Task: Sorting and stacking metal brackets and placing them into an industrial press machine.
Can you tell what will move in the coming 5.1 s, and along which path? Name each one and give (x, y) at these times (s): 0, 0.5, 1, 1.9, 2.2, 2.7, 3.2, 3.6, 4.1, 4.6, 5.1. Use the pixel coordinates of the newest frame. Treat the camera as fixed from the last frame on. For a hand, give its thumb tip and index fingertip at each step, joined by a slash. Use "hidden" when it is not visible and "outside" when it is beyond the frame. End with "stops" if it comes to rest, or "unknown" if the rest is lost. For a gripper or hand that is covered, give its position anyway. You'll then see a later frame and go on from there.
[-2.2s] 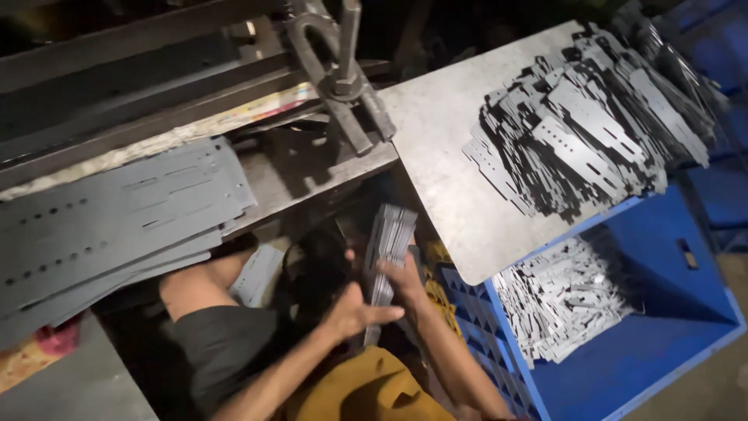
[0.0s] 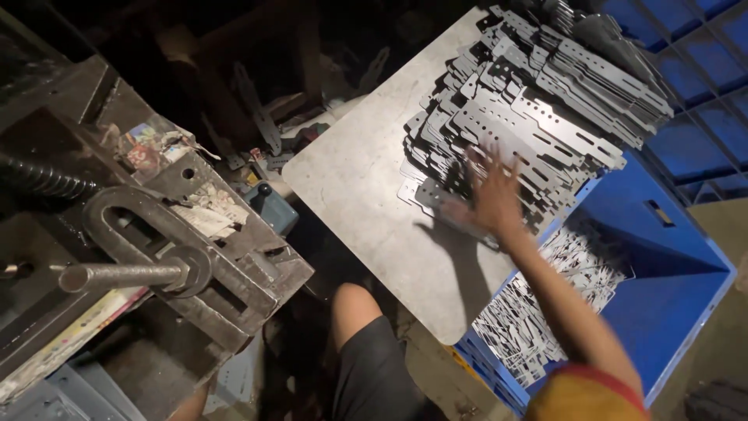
narrow metal bracket: hidden hidden hidden hidden (163, 410) (317, 388) hidden hidden hidden hidden hidden
right hand: (444, 199)/(476, 147) (428, 216)/(455, 179) (250, 158)/(241, 127) (214, 140)/(208, 105) (328, 208)/(329, 183) (335, 401)/(323, 379) unknown

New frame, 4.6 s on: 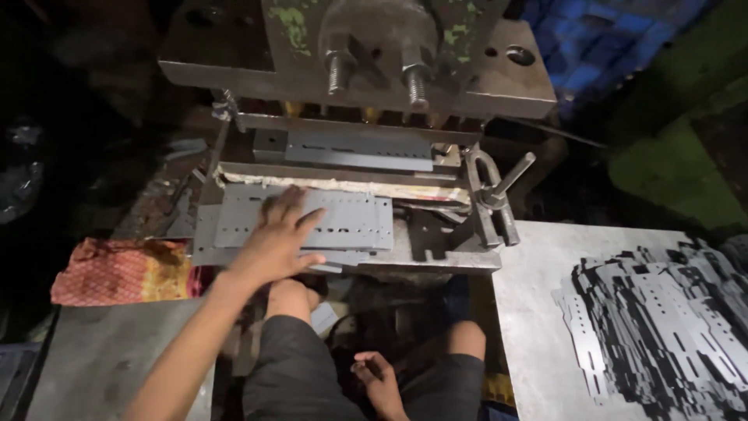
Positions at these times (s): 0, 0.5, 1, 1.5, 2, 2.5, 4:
perforated grey metal sheet: (358, 150) (358, 150) (358, 150) (359, 213) (379, 343) (363, 321) (297, 225)
perforated grey metal sheet: (306, 220) (301, 214) (282, 227) (282, 193) (348, 158) (348, 158) (383, 336)
left hand: (324, 253)/(320, 204) (294, 238)/(290, 198) (254, 269)/(261, 260) (282, 236)/(284, 238) (380, 237)/(389, 257) (317, 314)/(342, 288) (285, 249)/(299, 253)
right hand: (356, 363)/(355, 357) (351, 361)/(348, 356) (365, 342)/(365, 336) (407, 226)/(399, 257) (442, 341)/(421, 339) (407, 261)/(394, 268) (441, 354)/(429, 362)

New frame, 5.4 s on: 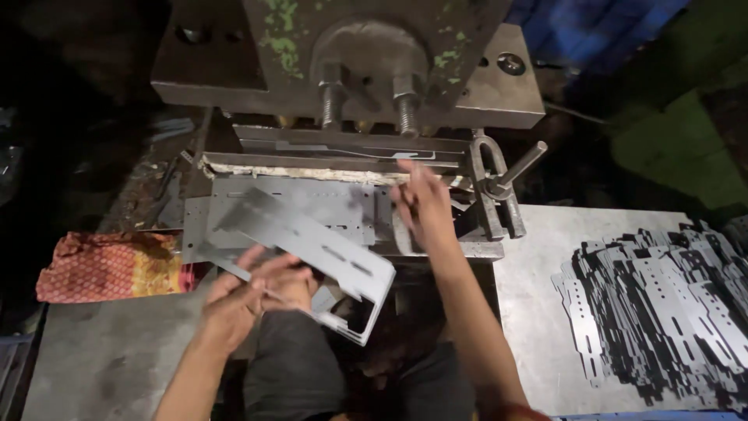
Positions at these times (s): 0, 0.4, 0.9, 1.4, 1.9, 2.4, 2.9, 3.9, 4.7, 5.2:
perforated grey metal sheet: (355, 152) (411, 273) (555, 333) (555, 333) (555, 333) (555, 333) hidden hidden hidden hidden
perforated grey metal sheet: (298, 257) (338, 155) (353, 149) (353, 149) (353, 149) (362, 157) (564, 333) stops
perforated grey metal sheet: (290, 216) (290, 216) (290, 216) (290, 216) (290, 216) (275, 227) (275, 199) (349, 151) (349, 151) (357, 155)
perforated grey metal sheet: hidden hidden hidden hidden hidden hidden hidden (301, 219) (292, 209) (287, 201)
left hand: (262, 278)/(271, 245) (318, 155)/(330, 158) (339, 207)/(330, 198) (310, 151)/(316, 165) (311, 169)/(312, 179) (262, 255)/(280, 225) (257, 241)/(252, 239) (296, 260)/(303, 221) (279, 228)/(285, 207) (279, 238)/(273, 245)
right hand: (415, 173)/(400, 172) (494, 308)/(475, 317) (546, 382)/(534, 378) (505, 348)/(502, 338) (475, 322)/(471, 313) (417, 182)/(407, 191) (539, 371)/(520, 360) (449, 337)/(429, 333) (427, 328)/(412, 325) (405, 173)/(394, 202)

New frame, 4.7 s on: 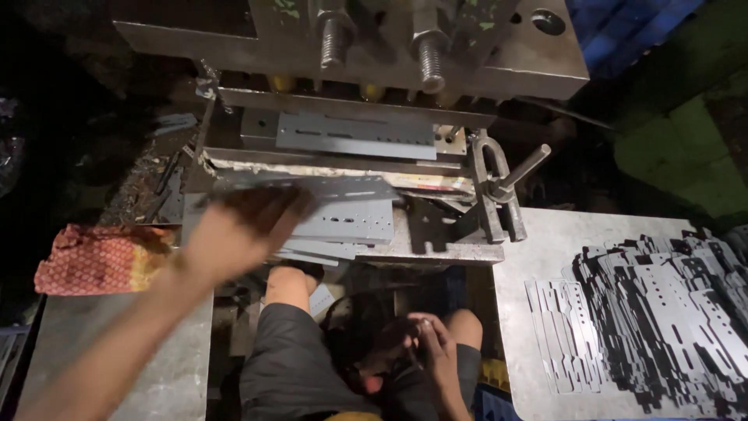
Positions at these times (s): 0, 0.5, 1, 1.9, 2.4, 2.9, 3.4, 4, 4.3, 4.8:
perforated grey metal sheet: (356, 136) (368, 140) (375, 313) (287, 184) (373, 122) (359, 130) (425, 230) (559, 330) stops
perforated grey metal sheet: (298, 193) (292, 185) (367, 129) (374, 147) (392, 290) (383, 296) (334, 150) (349, 133) (361, 132) (362, 137)
left hand: (283, 211)/(291, 191) (283, 223)/(276, 229) (382, 176)/(388, 195) (277, 210)/(280, 183) (363, 135)/(364, 162) (355, 261)/(382, 247) (302, 164)/(313, 154) (326, 155)/(340, 151) (359, 133)/(370, 153) (356, 201)/(359, 177)
right hand: (426, 321)/(412, 317) (415, 162)/(402, 191) (443, 326)/(425, 311) (419, 165)/(412, 180) (444, 313)/(435, 323) (425, 244)/(411, 251) (495, 254)/(483, 270) (585, 392)/(573, 383) (517, 356)/(520, 350) (467, 314)/(455, 312)

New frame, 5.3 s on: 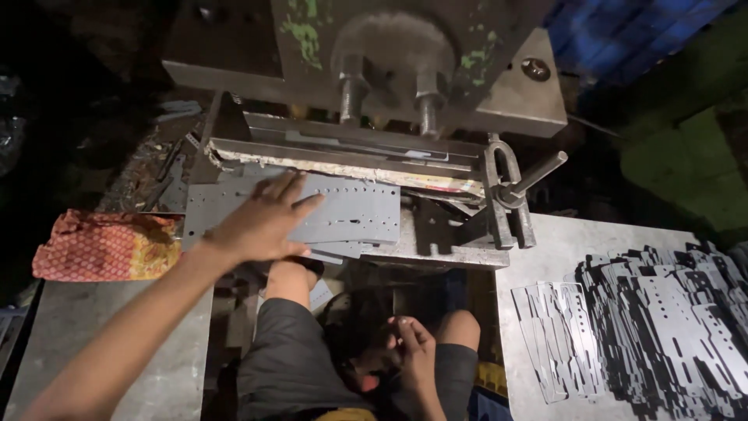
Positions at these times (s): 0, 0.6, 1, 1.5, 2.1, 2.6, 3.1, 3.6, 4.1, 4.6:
perforated grey metal sheet: (365, 146) (365, 146) (428, 260) (565, 345) stops
perforated grey metal sheet: (310, 210) (184, 203) (330, 171) (370, 137) (370, 137) (368, 135) (410, 318) (413, 316) (337, 311) (323, 166)
perforated grey metal sheet: hidden hidden hidden (313, 210) (212, 239) (240, 225) (374, 138) (364, 123) (364, 123) (381, 218)
left hand: (307, 254)/(322, 192) (224, 249)/(213, 240) (321, 204)/(320, 190) (351, 235)/(350, 181) (167, 274)/(185, 284) (238, 257)/(256, 254) (366, 149)/(379, 166) (404, 284)/(428, 276) (295, 319)/(310, 279) (294, 190)/(295, 165)
right hand: (406, 321)/(392, 323) (420, 199)/(402, 192) (484, 305)/(475, 299) (551, 383)/(542, 373) (429, 277)/(426, 265) (402, 148)/(388, 153) (462, 306)/(445, 308) (473, 305)/(449, 301) (445, 255)/(432, 252) (446, 234)/(438, 265)

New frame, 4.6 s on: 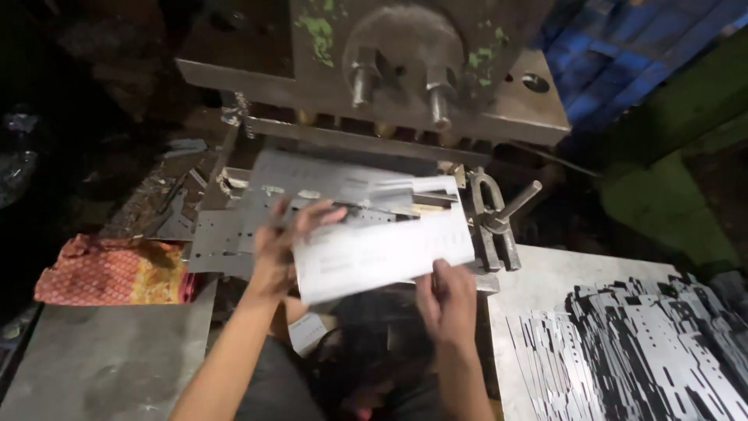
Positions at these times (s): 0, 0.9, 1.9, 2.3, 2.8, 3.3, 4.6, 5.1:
perforated grey metal sheet: (327, 199) (548, 362) (548, 362) (548, 362) (548, 362) hidden hidden hidden
perforated grey metal sheet: (383, 243) (389, 365) (367, 167) (363, 175) (359, 182) (544, 370) stops
perforated grey metal sheet: (327, 229) (327, 229) (327, 229) (304, 251) (208, 251) (362, 186) (362, 173) (362, 173)
left hand: (302, 220)/(302, 198) (354, 346)/(377, 330) (354, 173)/(361, 188) (313, 284)/(328, 251) (173, 287)/(166, 265) (339, 187)/(338, 203) (332, 266)/(336, 243) (322, 225)/(325, 215)
right hand: (440, 259)/(434, 288) (425, 314)/(417, 310) outside (477, 375)/(472, 361) (412, 199)/(395, 196) outside/(558, 416) (372, 351)/(360, 352) (368, 362)/(354, 367)

